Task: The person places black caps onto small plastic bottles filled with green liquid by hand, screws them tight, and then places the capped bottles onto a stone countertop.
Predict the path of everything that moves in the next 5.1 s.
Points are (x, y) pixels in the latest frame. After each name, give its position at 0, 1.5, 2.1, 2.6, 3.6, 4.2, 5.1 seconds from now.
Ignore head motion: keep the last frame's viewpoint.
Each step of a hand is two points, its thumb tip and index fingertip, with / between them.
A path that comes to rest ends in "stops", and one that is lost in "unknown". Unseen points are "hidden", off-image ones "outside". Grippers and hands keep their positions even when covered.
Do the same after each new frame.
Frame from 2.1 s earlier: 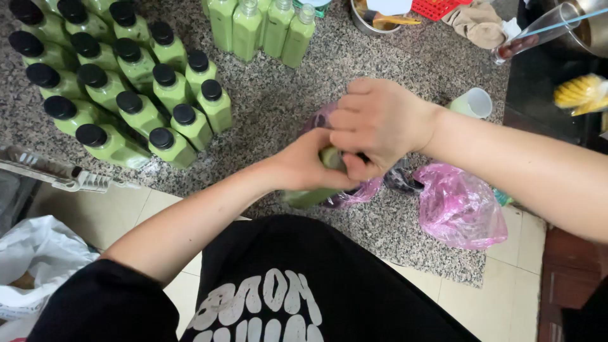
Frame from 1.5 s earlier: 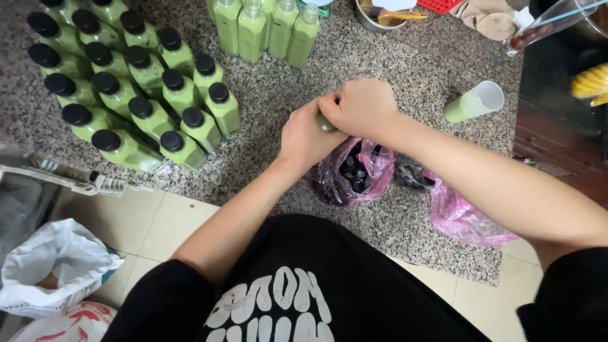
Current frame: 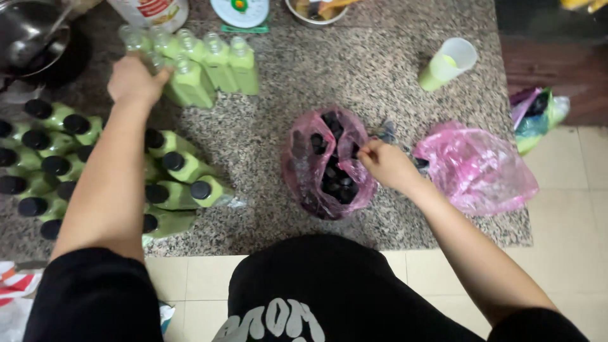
small bottle of green liquid: (161, 81) (269, 171) (263, 175) (262, 177) (261, 213) (265, 171) (274, 198)
black bottle cap: hidden (335, 122) (261, 170) (264, 169) (276, 181) (280, 143) (272, 147)
left hand: (172, 71)/(145, 61) (276, 180)/(264, 165) (287, 179)/(266, 153) (288, 178)/(265, 155) (296, 211)/(295, 172) (295, 173)/(272, 145) (309, 205)/(299, 166)
right hand: (360, 156)/(363, 155) (331, 130)/(340, 114) (263, 183)/(258, 159) (265, 181)/(276, 160) (276, 198)/(266, 165) (265, 132)/(282, 126) (283, 154)/(302, 152)

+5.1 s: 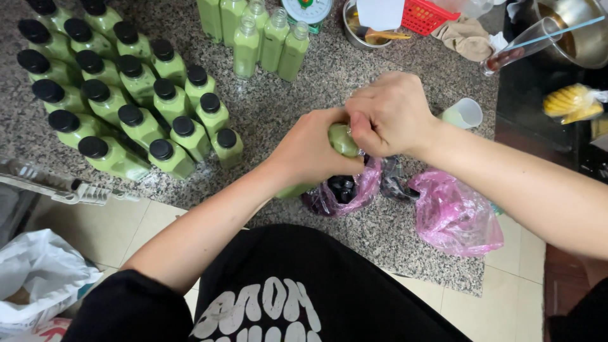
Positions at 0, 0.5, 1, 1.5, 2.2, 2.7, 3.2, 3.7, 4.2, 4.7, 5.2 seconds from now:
small bottle of green liquid: (328, 154) (307, 134) (256, 132) (251, 136) stops
small bottle of green liquid: (245, 49) (245, 49) (245, 49) (249, 48) (281, 86) (311, 144) (297, 163) (287, 171) (282, 173) stops
black bottle cap: (327, 116) (319, 118) (257, 117) (251, 125) stops
black bottle cap: hidden hidden hidden hidden hidden hidden (376, 134) (322, 152) (299, 168) (288, 170) (288, 169)
left hand: (360, 168)/(355, 136) (326, 148)/(314, 121) (249, 106)/(247, 67) (259, 38)/(236, 19) (293, 86)/(274, 69) (329, 151)/(315, 135) (313, 169)/(298, 154) (299, 183)/(287, 161) (298, 187)/(287, 150) (299, 188)/(290, 159) (302, 186)/(291, 156)
right hand: (354, 116)/(366, 122) (303, 113)/(324, 123) (247, 117)/(270, 114) (344, 116)/(343, 124) (365, 138)/(363, 136) (354, 127)/(356, 128) (392, 127)/(370, 130) (321, 163)/(316, 141) (295, 181)/(295, 157) (290, 180)/(285, 156) (281, 176)/(302, 166)

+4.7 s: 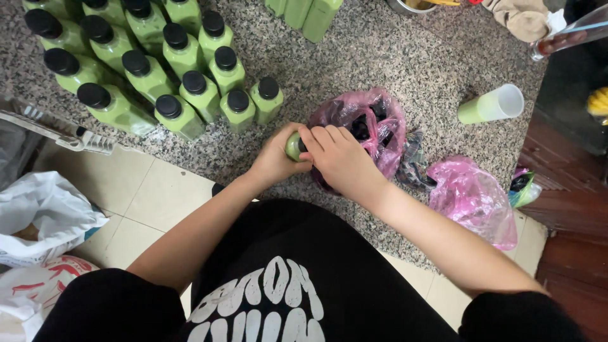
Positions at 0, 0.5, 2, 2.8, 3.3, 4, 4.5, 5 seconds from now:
small bottle of green liquid: (296, 147) (296, 148) (365, 168) (365, 161) (374, 152) (374, 164) (378, 126) (353, 181)
black bottle cap: (304, 144) (303, 142) (426, 147) (436, 141) (429, 128) (435, 145) (421, 94) hidden
left hand: (311, 163)/(306, 131) (315, 162)/(307, 129) (374, 207)/(404, 148) (374, 200)/(411, 147) (389, 188)/(396, 125) (386, 208)/(414, 148) (389, 156)/(376, 99) (382, 209)/(409, 173)
right hand: (305, 156)/(302, 129) (294, 149)/(319, 141) (414, 172)/(418, 121) (449, 172)/(415, 126) (419, 169)/(420, 107) (414, 156)/(424, 123) (394, 100)/(440, 113) (396, 179)/(414, 152)

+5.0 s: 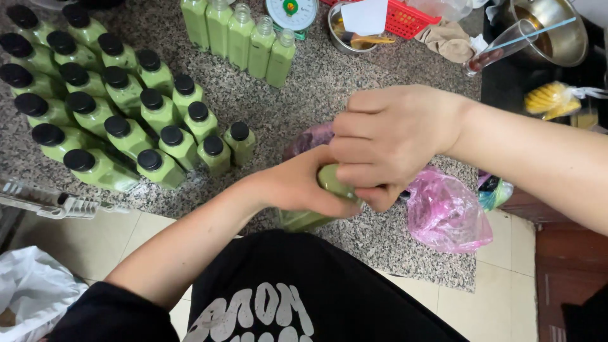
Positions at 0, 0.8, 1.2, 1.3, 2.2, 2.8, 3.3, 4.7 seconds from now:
small bottle of green liquid: (323, 195) (322, 197) (331, 139) (332, 134) (335, 181) (357, 141) (331, 137) (360, 102)
black bottle cap: hidden hidden hidden hidden hidden hidden (357, 99) (380, 75)
left hand: (351, 214)/(370, 181) (358, 197)/(372, 180) (361, 150)/(349, 118) (360, 146)/(343, 117) (376, 164)/(381, 157) (386, 147)/(375, 125) (365, 120)/(359, 108) (380, 111)/(368, 62)
right hand: (355, 185)/(364, 161) (355, 175)/(363, 151) (344, 111)/(356, 115) (342, 103)/(356, 114) (369, 137)/(374, 127) (368, 110)/(380, 118) (357, 58)/(381, 113) (411, 114)/(394, 80)

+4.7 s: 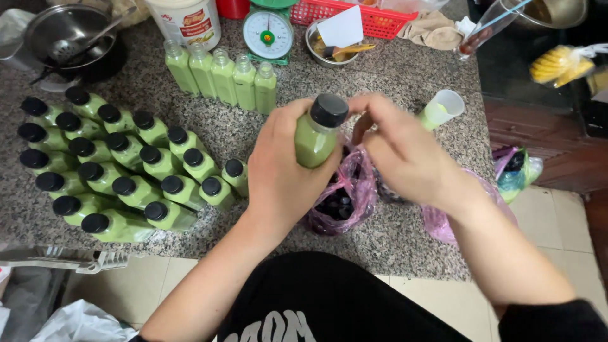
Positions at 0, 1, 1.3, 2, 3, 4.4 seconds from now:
small bottle of green liquid: (315, 139) (323, 142) (303, 136) (294, 140) (328, 147) (336, 163)
black bottle cap: (329, 110) (343, 112) (341, 101) (339, 104) (351, 115) (359, 132)
left hand: (338, 141)/(312, 103) (348, 152)/(316, 107) (328, 137)/(311, 90) (327, 138)/(315, 90) (354, 161)/(329, 111) (360, 191)/(350, 119)
right hand: (369, 139)/(347, 109) (343, 129)/(350, 98) (351, 123)/(336, 68) (347, 132)/(349, 81) (341, 140)/(347, 103) (373, 158)/(338, 100)

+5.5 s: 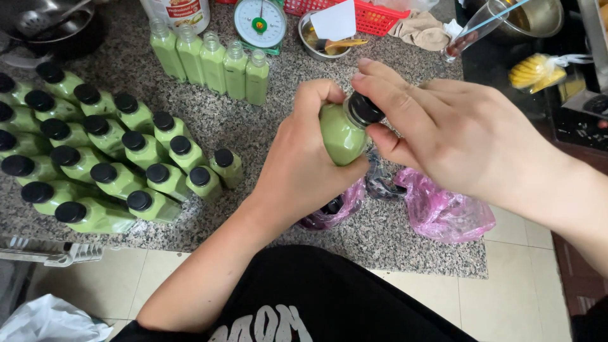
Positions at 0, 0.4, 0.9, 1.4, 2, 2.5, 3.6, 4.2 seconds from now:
small bottle of green liquid: (340, 136) (333, 135) (343, 141) (347, 160) (337, 146) (335, 143) (334, 145) (338, 164)
black bottle cap: (366, 106) (374, 104) (388, 115) (383, 133) (362, 111) (358, 107) (354, 107) (360, 113)
left hand: (364, 156)/(338, 97) (364, 144)/(339, 96) (383, 153)/(356, 88) (376, 185)/(355, 130) (368, 159)/(332, 109) (366, 157)/(326, 107) (365, 162)/(332, 113) (374, 177)/(355, 125)
right hand: (376, 133)/(367, 77) (369, 134)/(373, 77) (383, 143)/(377, 96) (382, 156)/(375, 97) (369, 139)/(357, 85) (360, 134)/(356, 79) (364, 136)/(356, 81) (377, 140)/(360, 88)

